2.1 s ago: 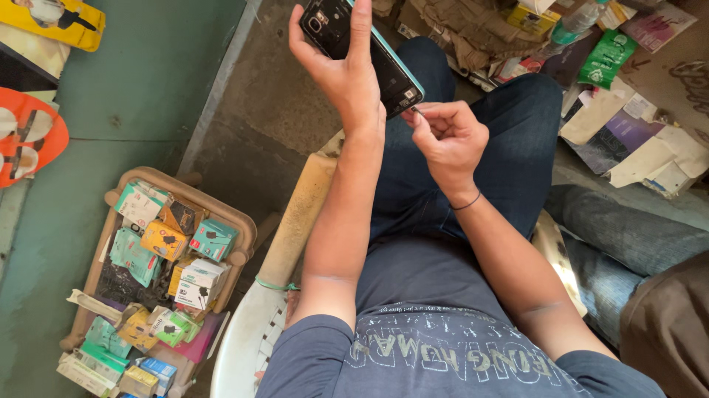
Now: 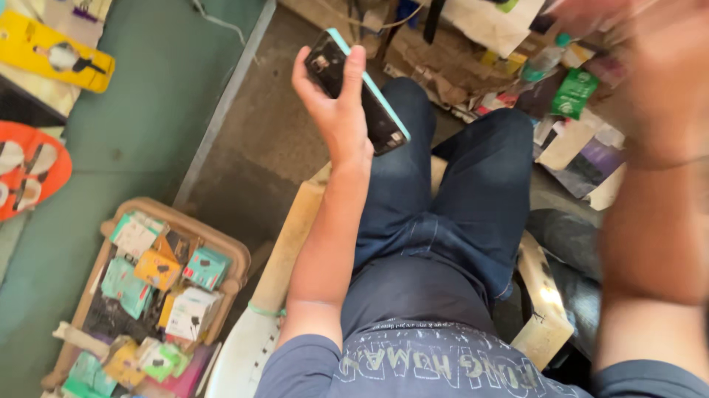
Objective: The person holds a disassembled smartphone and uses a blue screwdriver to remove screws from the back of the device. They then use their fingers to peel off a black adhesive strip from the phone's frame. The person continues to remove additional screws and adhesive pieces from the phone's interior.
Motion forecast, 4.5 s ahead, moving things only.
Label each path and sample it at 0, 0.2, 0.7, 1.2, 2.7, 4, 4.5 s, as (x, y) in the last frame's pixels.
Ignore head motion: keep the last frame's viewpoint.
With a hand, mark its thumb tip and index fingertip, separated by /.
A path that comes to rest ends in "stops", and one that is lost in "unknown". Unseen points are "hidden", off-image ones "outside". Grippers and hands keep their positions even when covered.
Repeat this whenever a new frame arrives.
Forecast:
teal-edged smartphone without back cover: (359, 93) (376, 126) (391, 170) (407, 172) (420, 192) (376, 200) (374, 170)
left hand: (355, 59)/(310, 51) (378, 94)/(342, 72) (345, 137)/(368, 106) (356, 150)/(375, 113) (406, 184)/(398, 147) (374, 152)/(378, 134) (354, 116)/(366, 113)

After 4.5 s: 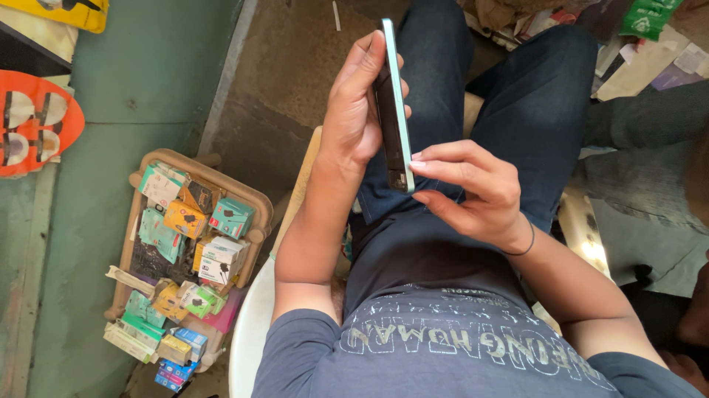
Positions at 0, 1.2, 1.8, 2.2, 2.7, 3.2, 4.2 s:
teal-edged smartphone without back cover: (394, 107) (438, 126) (443, 136) (445, 136) (446, 139) (449, 134) (456, 130)
left hand: (371, 41)/(387, 37) (390, 69)/(421, 47) (392, 88)/(407, 59) (403, 110)/(399, 97) (407, 114)/(410, 98) (414, 102)/(411, 91) (420, 89)/(407, 87)
right hand: (416, 191)/(420, 162) (445, 108)/(446, 88) (454, 121)/(456, 100) (454, 124)/(459, 99) (455, 127)/(460, 97) (458, 120)/(463, 95) (462, 116)/(475, 85)

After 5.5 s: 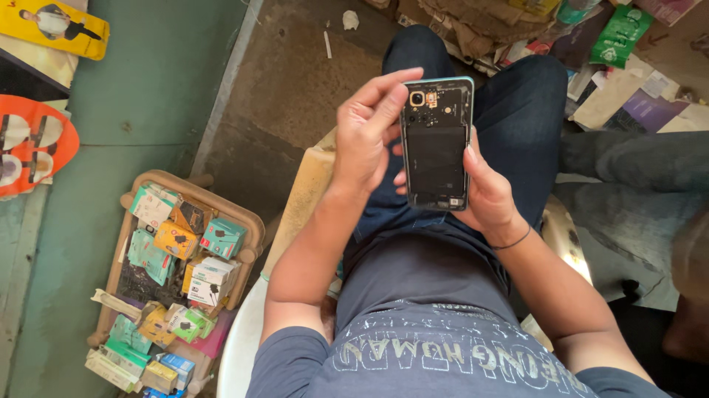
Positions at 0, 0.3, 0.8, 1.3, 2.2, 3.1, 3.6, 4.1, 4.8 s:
teal-edged smartphone without back cover: (436, 144) (428, 113) (431, 133) (430, 141) (421, 175) (407, 180) (409, 185) (455, 227) (447, 222)
left hand: (392, 87)/(414, 71) (369, 83)/(409, 52) (382, 91)/(420, 62) (386, 90)/(427, 66) (386, 145)/(425, 101) (425, 169)/(408, 140) (433, 188)/(415, 151) (452, 244)/(464, 188) (400, 209)/(406, 200)
right hand: (470, 151)/(433, 115) (427, 174)/(427, 123) (425, 169)/(411, 125) (420, 179)/(405, 133) (432, 166)/(411, 174) (431, 161)/(425, 140) (441, 179)/(437, 157) (473, 230)/(478, 213) (467, 233)/(467, 212)

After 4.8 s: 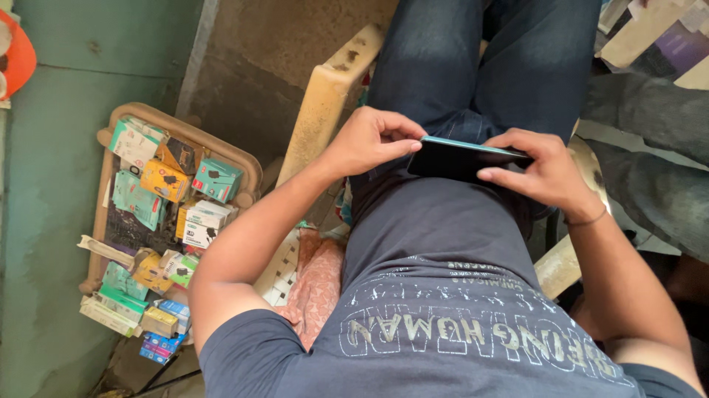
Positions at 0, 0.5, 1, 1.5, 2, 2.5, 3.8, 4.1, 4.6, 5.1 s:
teal-edged smartphone without back cover: (468, 161) (463, 180) (460, 182) (458, 183) (457, 182) (461, 180) (464, 180) (472, 181) (494, 198) (498, 201)
left hand: (416, 146)/(422, 137) (409, 170)/(422, 157) (408, 171)/(417, 162) (410, 169)/(415, 165) (406, 173)/(412, 164) (405, 184)/(423, 153) (396, 195)/(425, 150) (407, 183)/(425, 150) (409, 226)/(430, 152) (410, 232)/(433, 157)
right hand: (487, 175)/(489, 152) (482, 182)/(480, 172) (478, 185)/(476, 173) (475, 188)/(475, 174) (475, 188)/(474, 174) (478, 185)/(476, 172) (482, 185)/(482, 173) (493, 184)/(493, 174) (522, 207)/(502, 204) (521, 216)/(504, 209)

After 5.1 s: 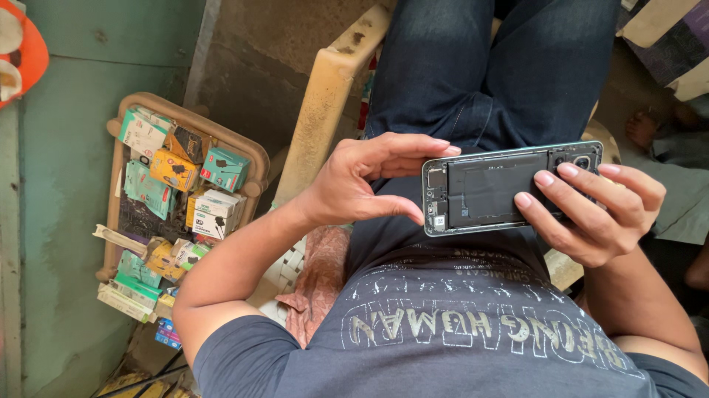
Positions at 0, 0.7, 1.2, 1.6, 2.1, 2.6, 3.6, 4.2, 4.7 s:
teal-edged smartphone without back cover: (510, 189) (499, 163) (471, 126) (486, 153) (489, 159) stops
left hand: (418, 220)/(442, 143) (422, 181)/(440, 104) (424, 116)/(469, 69) (420, 101)/(515, 128) (434, 106)/(517, 142) (438, 112)/(518, 146) (441, 120)/(519, 152) (444, 121)/(519, 147) (441, 120)/(520, 143)
right hand: (534, 205)/(515, 197) (522, 183)/(513, 175) (463, 173)/(474, 146) (489, 105)/(487, 76) (489, 123)/(486, 81) (488, 127)/(480, 75) (488, 143)/(495, 100) (494, 144)/(510, 101) (495, 141)/(524, 99)

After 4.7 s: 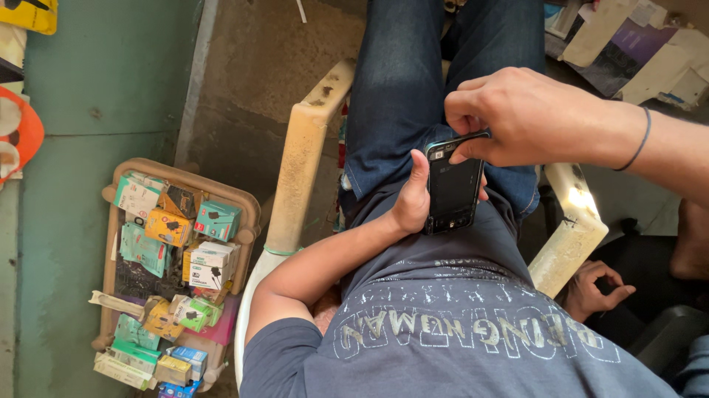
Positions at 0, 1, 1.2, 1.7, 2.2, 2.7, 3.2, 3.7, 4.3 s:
teal-edged smartphone without back cover: (454, 184) (454, 180) (452, 180) (443, 175) (436, 177) (430, 177) (424, 171) (419, 171) (415, 166)
left hand: (409, 151)/(480, 164) (409, 147)/(477, 160) (407, 147)/(476, 151) (396, 140)/(458, 139) (387, 141)/(458, 138) (378, 145)/(453, 144) (369, 143)/(439, 132) (362, 145)/(434, 133) (353, 153)/(423, 126)
right hand: (455, 164)/(472, 127) (458, 147)/(485, 127) (461, 145)/(486, 129) (464, 149)/(473, 137) (457, 174)/(466, 167) (453, 190)/(463, 187) (452, 192)/(461, 193) (454, 203)/(463, 199) (457, 191)/(462, 187)

